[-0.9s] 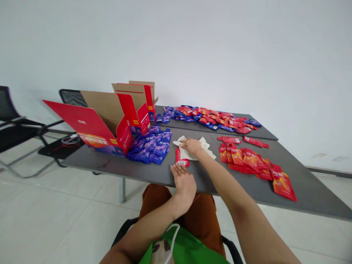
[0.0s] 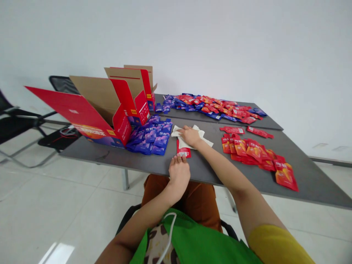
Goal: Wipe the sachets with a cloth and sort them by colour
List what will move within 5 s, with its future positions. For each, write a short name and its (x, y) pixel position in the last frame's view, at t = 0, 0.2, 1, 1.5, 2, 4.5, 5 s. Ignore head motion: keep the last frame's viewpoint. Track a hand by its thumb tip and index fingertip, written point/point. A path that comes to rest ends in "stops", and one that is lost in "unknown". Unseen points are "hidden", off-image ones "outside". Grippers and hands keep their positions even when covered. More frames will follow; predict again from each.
white cloth: (191, 139) (194, 144) (200, 140) (195, 152) (194, 157) hidden (208, 160)
red sachet: (183, 150) (182, 148) (185, 147) (183, 150) (189, 140) (236, 143) hidden
left hand: (183, 163)/(183, 155) (182, 164)/(184, 156) (188, 161)/(182, 156) (180, 147)/(182, 150) (185, 150)/(186, 152) (234, 136)/(237, 146) (229, 127)/(228, 124)
right hand: (181, 134)/(178, 131) (188, 136)/(184, 132) (192, 134)/(189, 130) (194, 146)/(187, 138) (185, 150)/(181, 144) unknown

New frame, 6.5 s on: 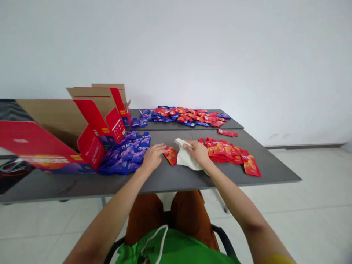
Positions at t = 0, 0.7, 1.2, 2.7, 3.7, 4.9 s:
white cloth: (186, 156) (181, 153) (182, 158) (184, 159) (169, 158) (177, 160)
red sachet: (171, 155) (171, 159) (166, 147) (165, 146) (165, 141) (162, 164)
left hand: (159, 156)/(171, 150) (171, 166)/(174, 164) (173, 167)/(176, 166) (174, 173)/(177, 170) (165, 151)/(165, 149) (164, 163)/(167, 158)
right hand: (184, 144)/(183, 140) (165, 152)/(166, 148) (169, 155)/(174, 151) (169, 156)/(167, 150) (168, 153)/(164, 145) (168, 159)/(164, 154)

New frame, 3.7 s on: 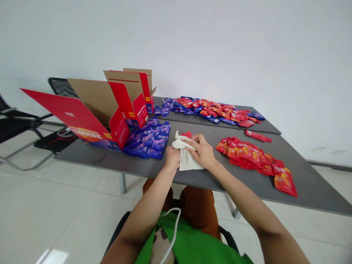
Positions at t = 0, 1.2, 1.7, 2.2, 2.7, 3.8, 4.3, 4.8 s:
white cloth: (188, 154) (195, 158) (189, 161) (200, 151) (198, 154) hidden (193, 159) hidden
red sachet: (186, 136) (180, 158) (181, 156) (182, 154) (180, 153) (221, 127) (247, 153) hidden
left hand: (184, 146)/(184, 144) (180, 157)/(184, 153) (179, 158)/(183, 153) (176, 156)/(183, 154) (176, 158)/(180, 155) (218, 134)/(219, 131) (254, 166)/(252, 165) (217, 134)/(215, 134)
right hand: (187, 148)/(184, 139) (185, 154)/(181, 148) (183, 153)/(179, 146) (191, 145)/(190, 140) (188, 150)/(186, 144) unknown

